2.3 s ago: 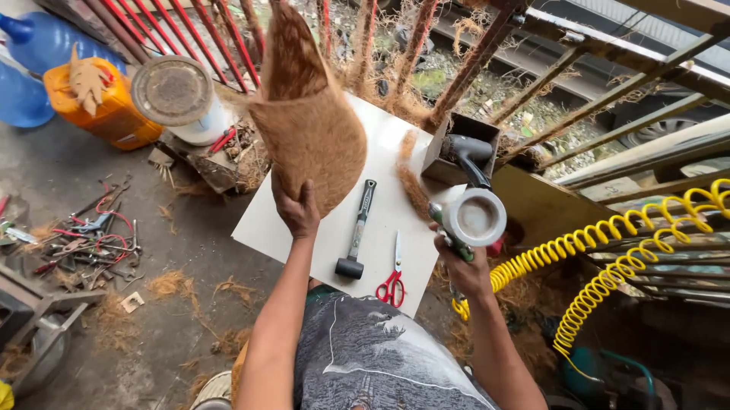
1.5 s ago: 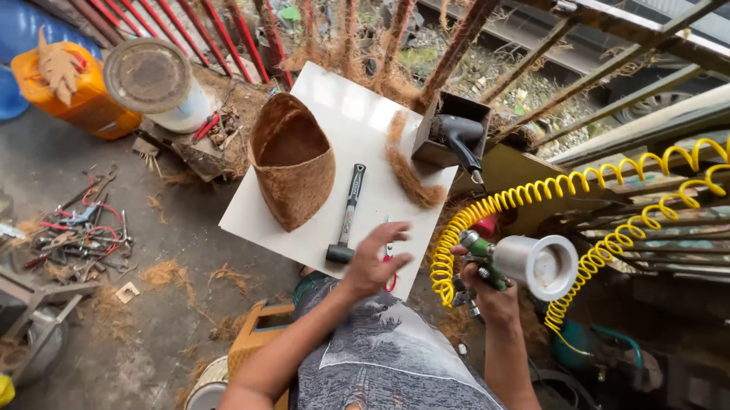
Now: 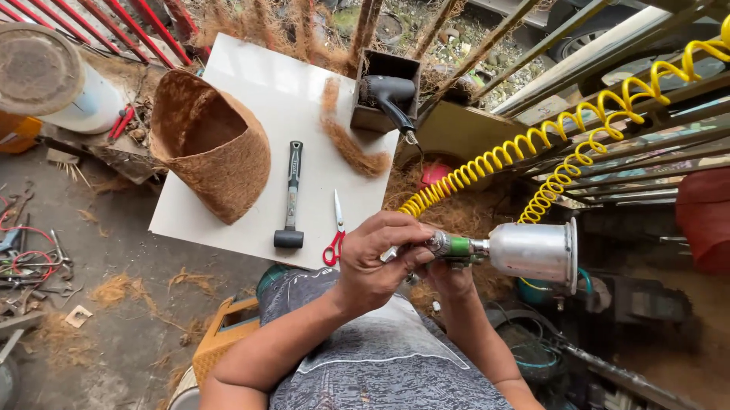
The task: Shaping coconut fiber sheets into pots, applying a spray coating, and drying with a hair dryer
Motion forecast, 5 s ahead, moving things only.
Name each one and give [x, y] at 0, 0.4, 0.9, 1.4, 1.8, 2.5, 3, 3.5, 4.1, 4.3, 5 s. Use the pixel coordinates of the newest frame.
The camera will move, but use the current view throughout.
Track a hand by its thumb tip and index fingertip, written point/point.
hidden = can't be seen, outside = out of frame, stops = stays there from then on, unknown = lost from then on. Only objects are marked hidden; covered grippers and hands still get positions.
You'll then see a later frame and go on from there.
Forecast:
brown coconut fiber pot: [212, 145] [212, 145] [212, 145] [212, 145] [212, 145] [211, 143] [198, 122] [182, 23] [204, 27] [204, 34] [192, 47]
green spray gun with silver cup: [490, 248] [493, 246] [504, 246] [502, 247] [496, 254] [489, 227] [441, 205] [361, 172] [365, 116] [369, 96] [397, 57]
yellow coiled air hose: [542, 137] [550, 129] [543, 119] [554, 130] [549, 131] [488, 166] [501, 155] [529, 142] [524, 142] [522, 145] [553, 114]
left hand: [432, 251]/[425, 231] [436, 251]/[433, 244] [448, 248]/[449, 234] [444, 255]/[440, 246] [437, 243]/[439, 238] [250, 204]/[181, 203] [207, 173]/[172, 166] [193, 93]/[187, 107] [209, 56]/[183, 72] [206, 65]/[177, 77] [181, 93]/[163, 87]
right hand: [433, 264]/[408, 239] [435, 263]/[417, 230] [438, 254]/[420, 229] [440, 259]/[420, 239] [440, 267]/[418, 251] [455, 240]/[427, 223] [403, 222]/[403, 215] [340, 188]/[342, 174] [346, 152]/[351, 148] [348, 132]/[357, 143] [375, 84]/[381, 106]

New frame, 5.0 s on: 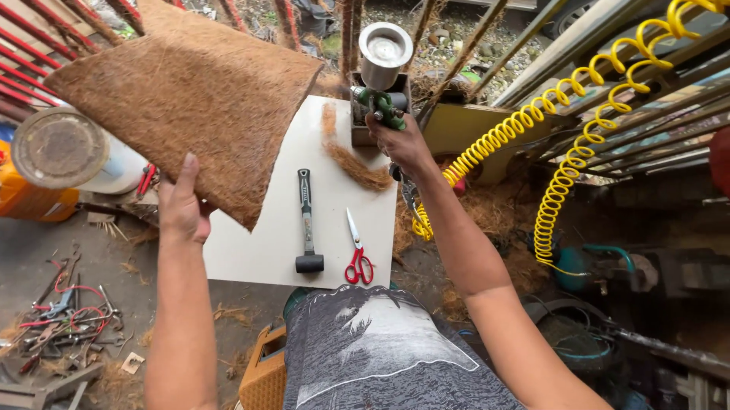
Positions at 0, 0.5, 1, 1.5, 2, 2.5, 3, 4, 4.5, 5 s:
brown coconut fiber pot: [196, 108] [205, 129] [213, 109] [218, 103] [235, 96] [246, 101] [275, 128] [230, 139] [219, 144] [215, 146]
green spray gun with silver cup: [381, 82] [387, 79] [367, 124] [355, 161] [364, 144] [386, 107] [409, 68] [353, 141] [337, 201] [350, 174]
yellow coiled air hose: [542, 108] [544, 125] [527, 121] [526, 151] [521, 130] [530, 133] [536, 122] [536, 132] [513, 136] [505, 159]
left hand: [192, 152]/[176, 149] [170, 171]/[186, 157] [179, 159]/[205, 142] [215, 147]/[232, 145] [220, 151]/[237, 149] [223, 177]/[238, 161] [233, 194]/[250, 179] [235, 179]/[220, 180] [234, 175]/[214, 181] [236, 185]/[203, 189]
right hand: [364, 111]/[373, 130] [370, 114]/[373, 128] [355, 161]/[362, 171] [335, 198]/[342, 206] [351, 186]/[352, 188] [367, 144]/[372, 156] [385, 102]/[387, 118] [353, 184]/[360, 181] [343, 229]/[349, 225] [344, 212]/[346, 213]

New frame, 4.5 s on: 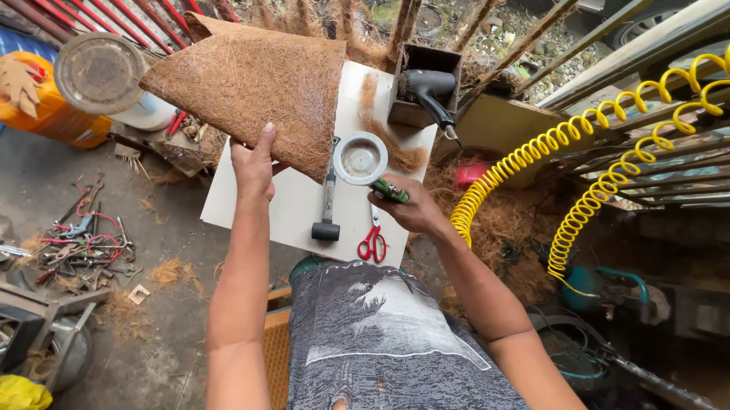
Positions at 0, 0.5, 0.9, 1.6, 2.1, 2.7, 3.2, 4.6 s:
brown coconut fiber pot: [257, 91] [254, 91] [254, 138] [245, 145] [242, 141] [241, 136] [242, 128] [198, 64]
green spray gun with silver cup: [367, 169] [386, 143] [380, 161] [260, 109] [261, 108] [249, 112] [269, 103] [237, 86]
yellow coiled air hose: [567, 131] [555, 154] [511, 150] [427, 110] [426, 111] [428, 100] [438, 114] [398, 106]
left hand: [267, 126]/[245, 130] [269, 135]/[235, 134] [255, 193]/[226, 173] [226, 135]/[216, 120] [213, 137]/[219, 120] [207, 127]/[214, 110] [209, 125]/[214, 106] [159, 58]/[164, 47]
right hand: [369, 198]/[375, 195] [373, 180]/[374, 183] [361, 189]/[363, 194] [264, 145]/[279, 147] [268, 143]/[281, 144] [263, 149]/[273, 148] [273, 143]/[284, 141] [236, 127]/[246, 132]

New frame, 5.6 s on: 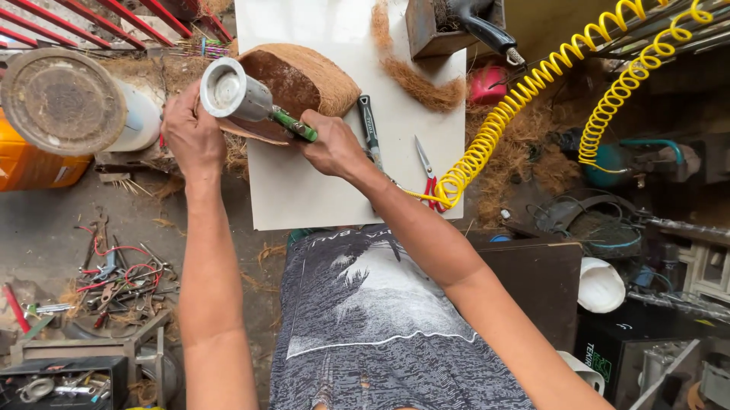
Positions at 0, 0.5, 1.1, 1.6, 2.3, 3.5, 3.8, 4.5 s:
brown coconut fiber pot: [291, 91] [291, 91] [283, 110] [292, 139] [286, 122] [277, 122] [288, 130] [293, 113]
green spray gun with silver cup: [251, 100] [252, 92] [267, 93] [285, 121] [270, 130] [310, 118] [301, 116] [292, 110]
yellow coiled air hose: [536, 82] [536, 77] [539, 69] [533, 79] [513, 91] [517, 85] [525, 66] [522, 67]
left hand: [192, 95]/[207, 81] [200, 92]/[210, 81] [211, 111]/[211, 99] [248, 112]/[230, 93] [240, 106]/[244, 99] [245, 156]/[231, 127] [255, 124]/[226, 105] [239, 105]/[250, 94]
right hand: [300, 143]/[304, 135] [296, 140]/[305, 134] [302, 139]/[308, 130] [316, 161]/[317, 153] [303, 166]/[313, 163] [328, 160]/[329, 149] [327, 150]/[333, 144] [328, 141]/[341, 137]

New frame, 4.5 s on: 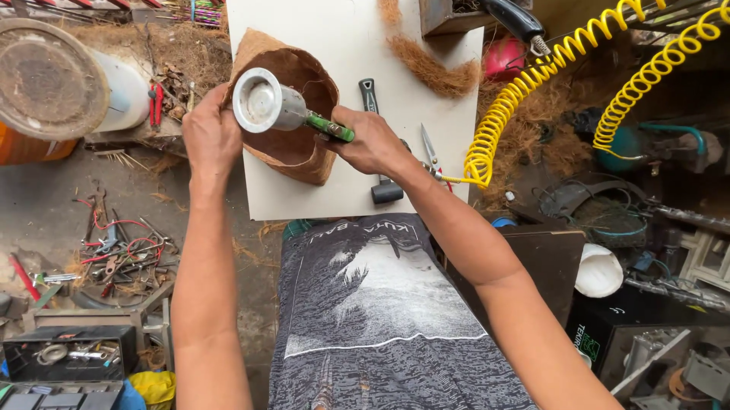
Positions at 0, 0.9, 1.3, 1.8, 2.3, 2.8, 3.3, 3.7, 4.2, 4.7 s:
brown coconut fiber pot: [285, 108] [268, 113] [260, 98] [277, 106] [287, 105] [292, 119] [299, 123] [283, 112] [271, 113] [284, 123]
green spray gun with silver cup: [283, 109] [312, 92] [319, 107] [279, 115] [275, 125] [298, 108] [305, 119] [356, 108] [350, 123] [397, 112]
yellow coiled air hose: [545, 68] [548, 71] [544, 74] [530, 87] [527, 92] [531, 107] [539, 109] [556, 95] [553, 82] [571, 75]
left hand: [224, 101]/[236, 87] [213, 106]/[207, 83] [247, 133]/[206, 124] [192, 88]/[208, 100] [207, 113]/[217, 91] [222, 122]/[229, 100] [243, 125]/[244, 106] [233, 101]/[225, 87] [268, 167]/[214, 90] [271, 146]/[230, 105]
right hand: [322, 144]/[337, 138] [333, 133]/[341, 120] [332, 154]/[336, 141] [302, 156]/[308, 155] [301, 163]/[318, 164] [317, 156]/[335, 161] [325, 163]/[339, 165] [354, 161]/[360, 157] [362, 171]/[369, 166] [381, 159]/[386, 161]

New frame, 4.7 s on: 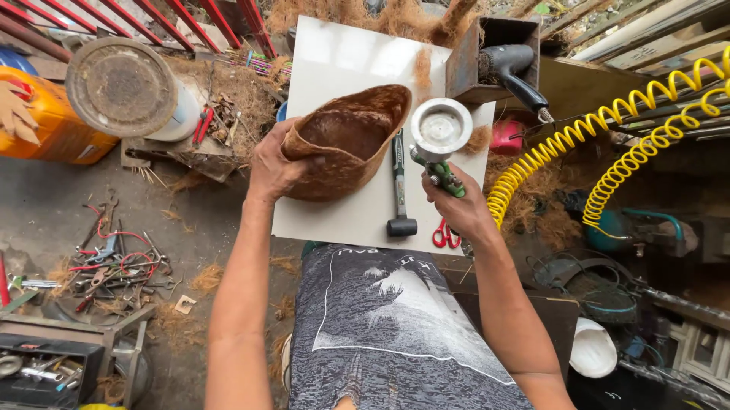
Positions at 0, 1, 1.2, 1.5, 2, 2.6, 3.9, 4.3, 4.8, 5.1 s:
brown coconut fiber pot: [340, 143] [338, 102] [337, 102] [333, 101] [336, 100] [335, 100] [335, 101] [342, 102] [342, 104] [332, 101]
green spray gun with silver cup: [439, 145] [423, 161] [422, 154] [393, 112] [412, 94] [408, 27] [428, 104] [461, 92] [483, 96] [444, 123]
yellow coiled air hose: [582, 129] [584, 139] [585, 145] [594, 140] [591, 125] [601, 120] [625, 122] [626, 111] [623, 122] [615, 119]
left hand: [326, 160]/[302, 122] [319, 140]/[299, 105] [311, 131]/[288, 85] [341, 154]/[289, 104] [336, 148]/[292, 104] [336, 153]/[301, 111] [320, 150]/[342, 116] [323, 155]/[344, 124] [317, 161]/[333, 125] [315, 157]/[314, 116]
right hand: [421, 180]/[424, 184] [406, 191]/[410, 196] [405, 187]/[409, 192] [387, 165]/[392, 164] [400, 139]/[411, 157] [403, 83]/[412, 97] [418, 148]/[426, 155] [440, 136]/[447, 150] [459, 136]/[464, 162] [429, 161]/[433, 175]

